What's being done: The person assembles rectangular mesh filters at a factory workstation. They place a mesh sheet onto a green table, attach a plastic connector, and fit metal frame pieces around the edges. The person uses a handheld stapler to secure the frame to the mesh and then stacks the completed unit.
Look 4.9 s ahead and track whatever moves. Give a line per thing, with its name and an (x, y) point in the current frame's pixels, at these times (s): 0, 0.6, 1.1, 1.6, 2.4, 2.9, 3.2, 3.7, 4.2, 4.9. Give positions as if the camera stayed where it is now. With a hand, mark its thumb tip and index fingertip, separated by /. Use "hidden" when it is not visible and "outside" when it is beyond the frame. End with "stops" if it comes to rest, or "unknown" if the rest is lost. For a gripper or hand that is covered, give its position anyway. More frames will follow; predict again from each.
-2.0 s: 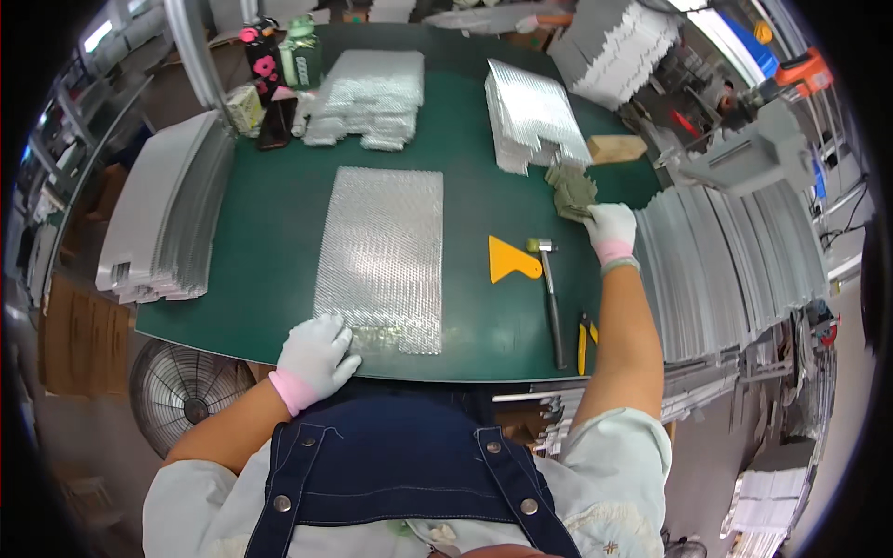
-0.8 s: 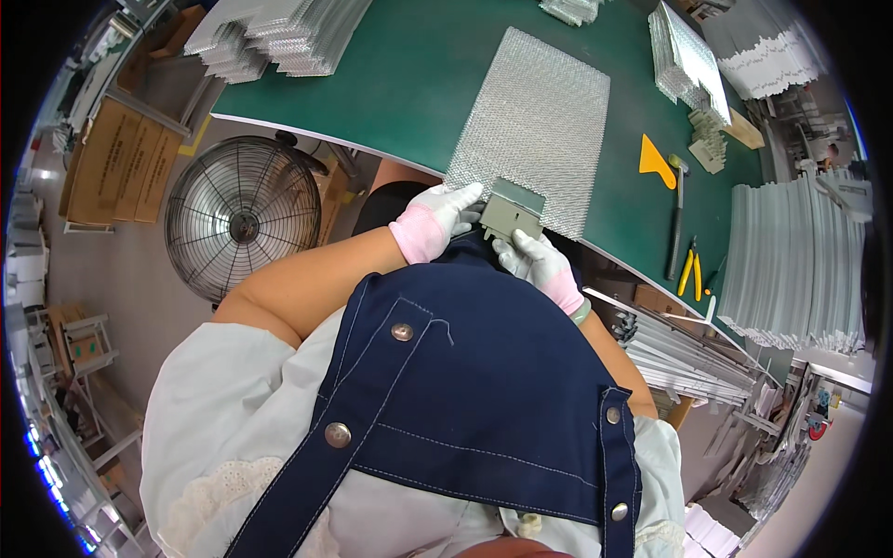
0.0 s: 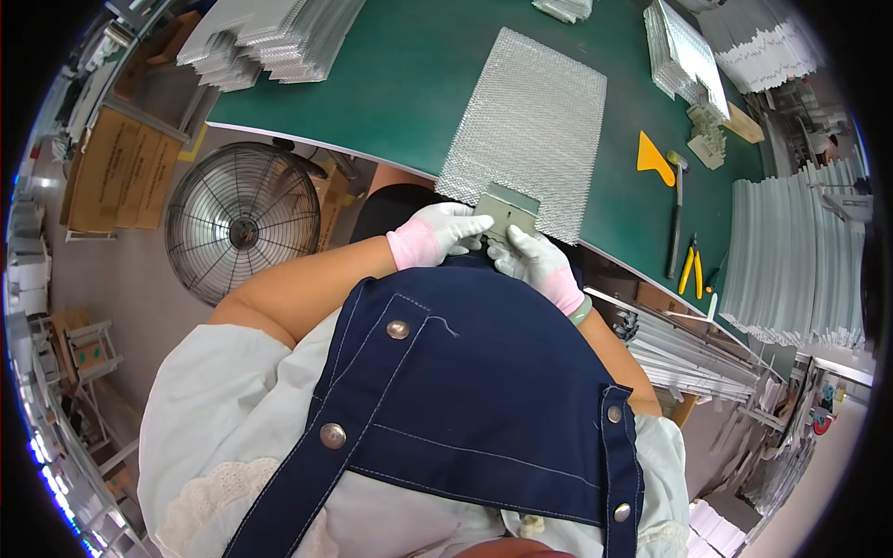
silver mesh sheet: (529, 130) (529, 130) (538, 132) (535, 136) (534, 150) (538, 148) (543, 140) (550, 134) stops
gray-green plastic connector: (505, 219) (504, 216) (506, 212) (536, 227) (533, 244) (538, 237) (547, 229) (548, 217) (549, 205) (549, 205)
bendable metal frame strip: hidden hidden hidden hidden hidden hidden (595, 283) (674, 318) (656, 223) (528, 292)
left hand: (487, 211)/(485, 222) (486, 208)/(487, 217) (512, 173)/(538, 134) (528, 195)/(546, 156) (541, 211)/(561, 177) (544, 208)/(565, 177) (534, 233)/(569, 192) (555, 249)/(604, 225) (538, 26)/(560, 120) (472, 200)/(461, 190)
right hand: (517, 227)/(502, 225) (550, 220)/(535, 225) (513, 228)/(495, 244) (529, 222)/(508, 233) (545, 232)/(524, 237) (547, 230)/(527, 228) (545, 269)/(536, 261) (609, 299)/(620, 297) (678, 339)/(665, 284) (603, 229)/(610, 202)

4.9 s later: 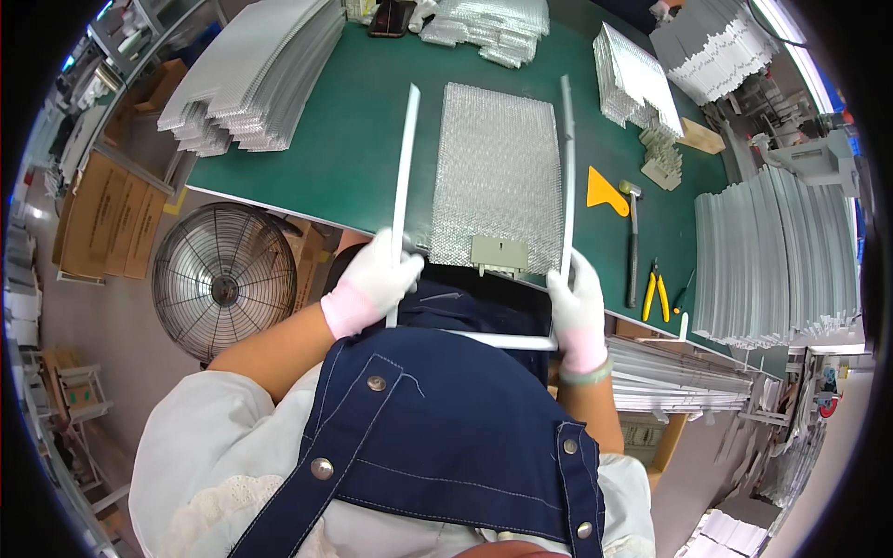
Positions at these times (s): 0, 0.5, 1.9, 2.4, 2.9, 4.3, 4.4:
silver mesh sheet: (498, 174) (498, 174) (486, 199) (489, 198) (488, 199) (478, 200) (481, 193)
gray-green plastic connector: (498, 254) (498, 254) (465, 282) (480, 277) (478, 277) (463, 287) (463, 278)
bendable metal frame strip: (481, 339) (460, 330) (455, 317) (467, 317) (467, 311) (456, 308) (455, 300)
left hand: (422, 257)/(413, 248) (419, 259)/(390, 257) (404, 267)/(422, 257) (416, 273)/(432, 259) (424, 258)/(433, 247) (414, 253)/(430, 246) (412, 246)/(429, 237)
right hand: (553, 272)/(559, 245) (537, 283)/(553, 266) (525, 306)/(515, 298) (536, 296)/(532, 288) (540, 288)/(532, 286) (524, 292)/(513, 293) (526, 290)/(515, 291)

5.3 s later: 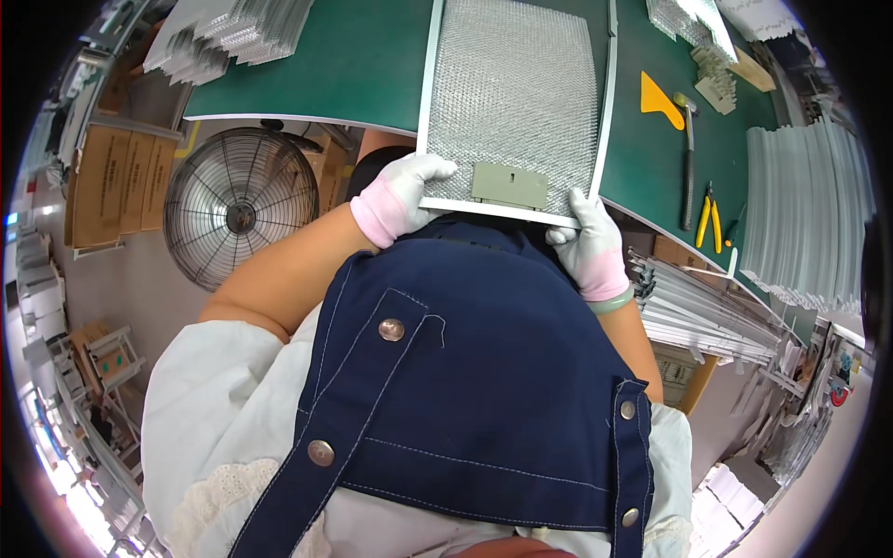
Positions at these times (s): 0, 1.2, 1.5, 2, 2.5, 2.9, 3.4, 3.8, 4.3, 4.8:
silver mesh sheet: (512, 100) (516, 116) (511, 114) (551, 90) (577, 78) (580, 60) (604, 43) (600, 47) (592, 56) (592, 59)
gray-green plastic connector: (509, 186) (497, 206) (491, 211) (505, 217) (518, 234) (511, 233) (520, 241) (529, 246) (523, 252) (515, 249)
bendable metal frame strip: (500, 211) (492, 232) (481, 234) (491, 241) (593, 289) (605, 277) (622, 280) (623, 284) (623, 293) (757, 158)
left hand: (451, 179)/(462, 164) (440, 148)/(458, 147) (447, 112)/(460, 120) (474, 66)/(480, 72) (485, 27)/(496, 30) outside outside outside (444, 15)/(432, 41) outside/(445, 5)
right hand: (577, 189)/(570, 190) (580, 189)/(569, 189) (573, 195)/(555, 180) (615, 163)/(600, 163) (665, 142)/(643, 137) (668, 152)/(657, 118) (681, 159)/(671, 117) (688, 162)/(677, 127) (691, 185)/(683, 141) (681, 198)/(683, 146)

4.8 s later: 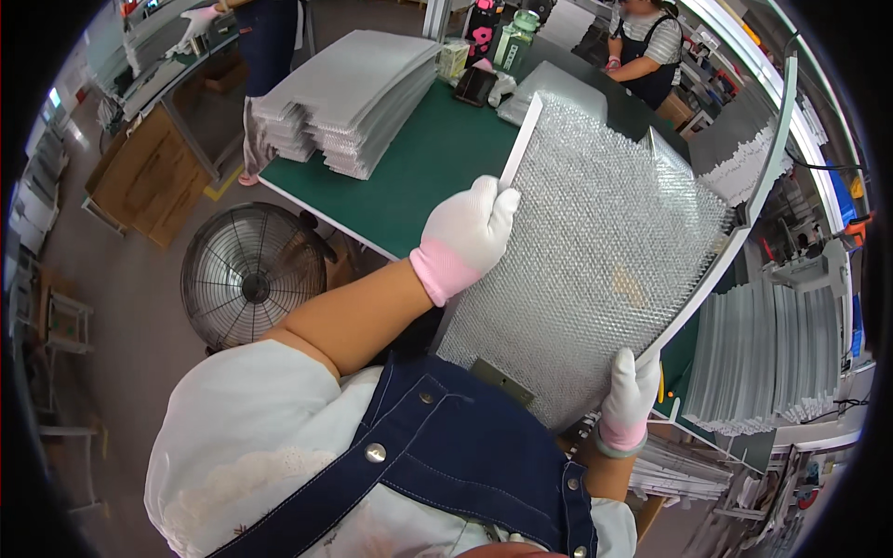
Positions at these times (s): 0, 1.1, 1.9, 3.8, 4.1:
silver mesh sheet: (579, 262) (583, 246) (580, 324) (524, 346) (519, 339)
gray-green plastic connector: (502, 382) (497, 369) (636, 432) hidden hidden
bendable metal frame strip: (677, 324) (684, 311) (626, 448) (575, 271) (569, 263)
left hand: (516, 197)/(500, 204) (538, 134)/(550, 149) (467, 352)/(465, 345) (555, 266)/(546, 252) (567, 272)/(554, 257)
right hand: (622, 356)/(630, 320) (620, 350)/(622, 317) (652, 318)/(652, 323) (588, 288)/(599, 301) (570, 264)/(575, 272)

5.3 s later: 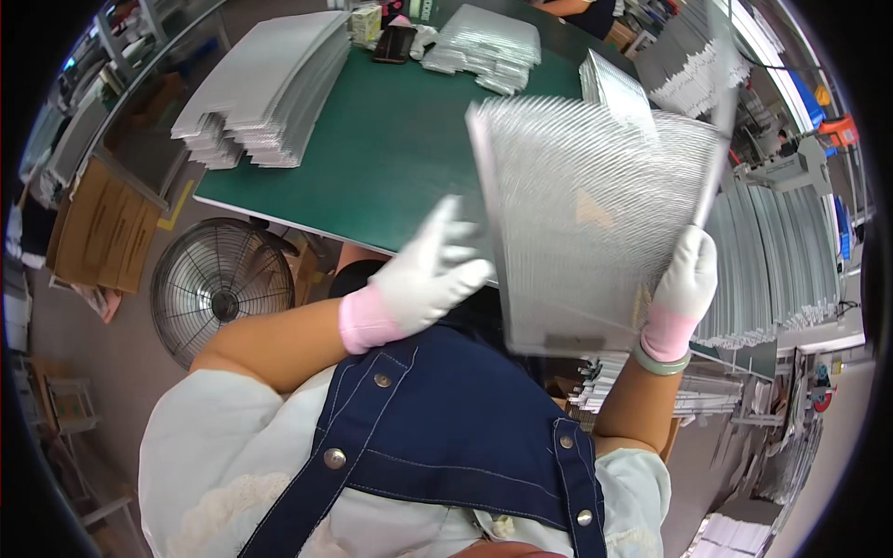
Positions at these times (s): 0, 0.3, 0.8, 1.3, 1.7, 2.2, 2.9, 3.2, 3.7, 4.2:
silver mesh sheet: (586, 223) (511, 182) (428, 285) (421, 284) (422, 287) (499, 145) (565, 159) (497, 358) (496, 366) (469, 368)
gray-green plastic connector: (575, 342) (344, 248) hidden hidden hidden (363, 215) (475, 230) (479, 249) stops
bendable metal frame strip: (572, 353) (333, 271) (274, 190) (264, 199) (267, 207) (356, 232) (467, 235) (479, 242) stops
left hand: (483, 260)/(448, 192) (487, 96)/(479, 82) (484, 203)/(460, 195) (467, 209)/(444, 198) (460, 219)/(439, 205) (446, 84)/(427, 94) (466, 187)/(482, 161) (430, 251)/(446, 237) (427, 238)/(429, 233) (426, 239)/(427, 234)
right hand: (688, 231)/(672, 234) (529, 300)/(509, 301) (515, 219)/(533, 211) (529, 221)/(546, 221) (544, 239)/(548, 236) (643, 330)/(634, 291) (529, 254)/(530, 233) (524, 278)/(515, 261) (521, 267)/(513, 254) (595, 224)/(610, 201)

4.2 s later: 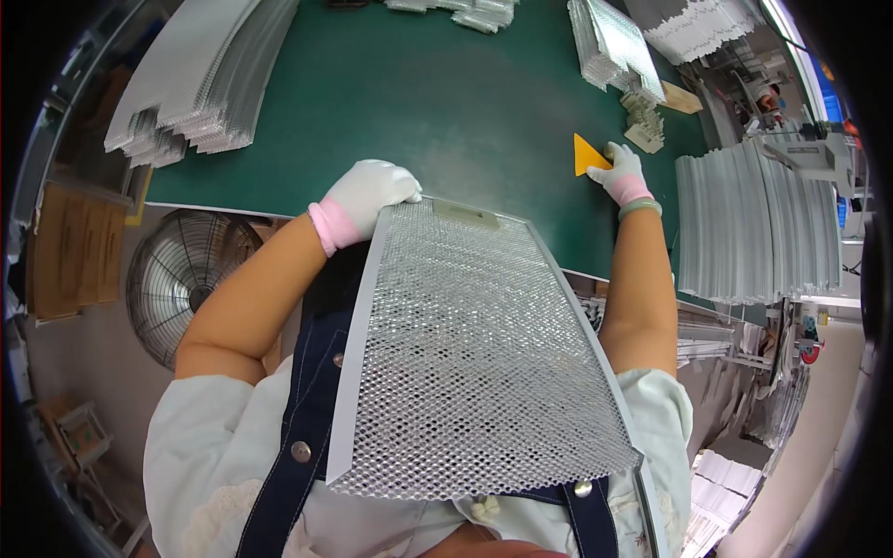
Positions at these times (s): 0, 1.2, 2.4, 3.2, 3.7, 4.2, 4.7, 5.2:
silver mesh sheet: (472, 349) (481, 350) (563, 241) (566, 109) (579, 107) (576, 104) (590, 148) (508, 194)
gray-green plastic connector: (465, 215) (465, 214) hidden (489, 203) (526, 210) (526, 207) (516, 260) (462, 291)
bendable metal frame strip: (467, 205) (467, 206) (470, 239) (482, 217) (521, 221) (522, 219) (507, 276) (511, 311)
yellow plastic scraper: (589, 156) (560, 207) (589, 209) stops
left hand: (408, 209)/(409, 203) (410, 211)/(407, 204) (415, 203)/(408, 194) outside outside (527, 7)/outside (536, 40)/outside (505, 98)/(488, 62)
right hand: (591, 170)/(606, 146) (581, 221)/(583, 216) (528, 238)/(526, 219) (559, 195)/(559, 161) (696, 110)/(716, 102) (686, 107)/(704, 54) (709, 156)/(719, 104) (596, 154)/(587, 120)

